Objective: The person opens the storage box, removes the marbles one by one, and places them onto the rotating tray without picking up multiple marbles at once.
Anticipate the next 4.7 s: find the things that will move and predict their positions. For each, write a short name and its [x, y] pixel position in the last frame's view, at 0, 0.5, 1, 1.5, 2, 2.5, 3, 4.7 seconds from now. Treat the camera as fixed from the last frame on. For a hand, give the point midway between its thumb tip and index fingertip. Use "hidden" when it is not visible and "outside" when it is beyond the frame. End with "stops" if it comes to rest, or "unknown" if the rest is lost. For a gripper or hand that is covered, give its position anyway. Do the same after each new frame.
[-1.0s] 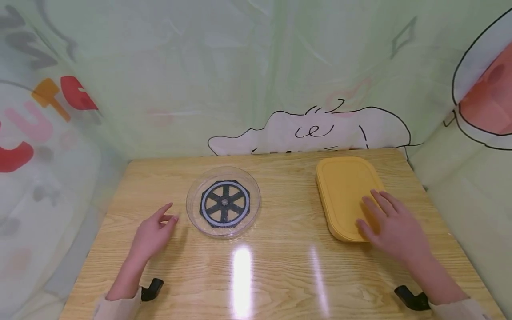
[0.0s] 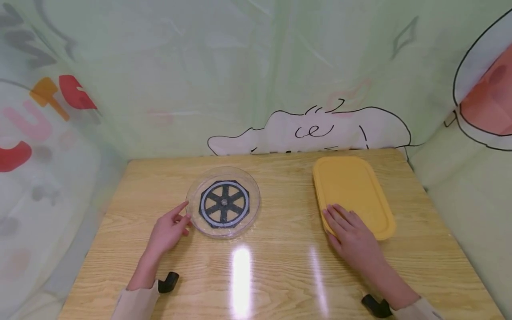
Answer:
yellow storage box: [350, 202] [343, 200] [334, 197] [324, 198] [315, 198] [310, 199] [307, 200] [303, 201]
yellow box lid: [353, 197] [344, 194] [336, 193] [325, 192] [316, 193] [311, 195] [307, 196] [309, 191]
right hand: [337, 221] [329, 221] [320, 223] [310, 225] [301, 223] [295, 226] [290, 226] [304, 210]

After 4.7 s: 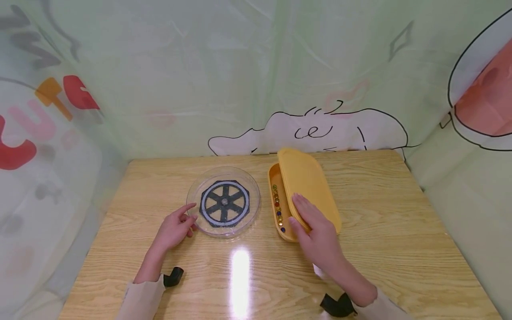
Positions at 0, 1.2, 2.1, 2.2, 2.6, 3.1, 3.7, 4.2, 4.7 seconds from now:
yellow box lid: [309, 190] [344, 178] [372, 193] [373, 194] [370, 199] stops
right hand: [303, 209] [382, 187] [429, 203] [429, 205] [426, 213] [427, 213] [361, 175] [308, 166] [293, 170]

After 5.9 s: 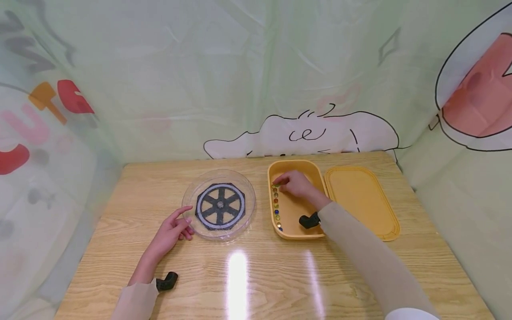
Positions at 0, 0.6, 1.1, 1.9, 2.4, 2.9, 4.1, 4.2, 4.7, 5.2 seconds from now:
green marble: [274, 186] [274, 184] [278, 181] [267, 174] [244, 182] [225, 189] [219, 234] stops
right hand: [288, 186] [289, 186] [289, 183] [278, 175] [255, 183] [238, 192] [270, 174] [275, 173] [286, 179] [286, 185]

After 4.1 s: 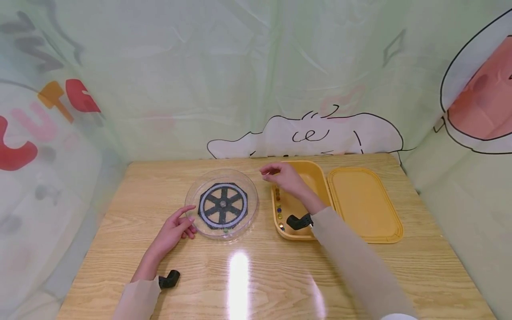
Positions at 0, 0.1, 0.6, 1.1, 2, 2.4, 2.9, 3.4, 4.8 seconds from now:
yellow marble: [277, 188] [277, 188] [277, 188] [276, 185] [277, 182] [280, 176] [277, 170] [262, 174] [231, 196]
right hand: [273, 175] [277, 174] [289, 180] [288, 186] [287, 183] [290, 178] [287, 172] [272, 175] [242, 198]

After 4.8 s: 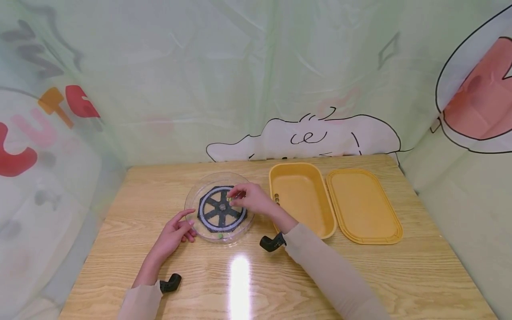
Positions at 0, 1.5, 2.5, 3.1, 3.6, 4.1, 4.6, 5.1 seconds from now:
yellow marble: [230, 198] [220, 225] stops
red glass marble: hidden hidden [276, 196] [276, 196] [276, 196] [277, 193] [276, 188] [266, 185]
right hand: [241, 201] [272, 175] [289, 191] [289, 197] [288, 197] [289, 195] [287, 189] [279, 187]

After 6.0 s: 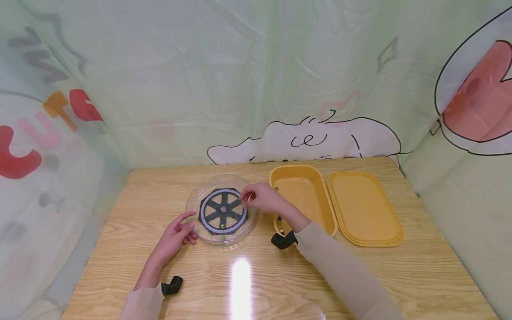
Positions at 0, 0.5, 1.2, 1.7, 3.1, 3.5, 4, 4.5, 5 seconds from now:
red glass marble: [242, 201] [229, 212] hidden hidden hidden hidden hidden hidden hidden
dark green glass marble: [276, 188] [276, 188] [276, 188] [276, 188] [276, 188] [275, 187] [274, 186] [274, 182] [272, 178]
right hand: [254, 203] [241, 214] [240, 214] [252, 197] [287, 182] [286, 188] [285, 188] [286, 181] [284, 177]

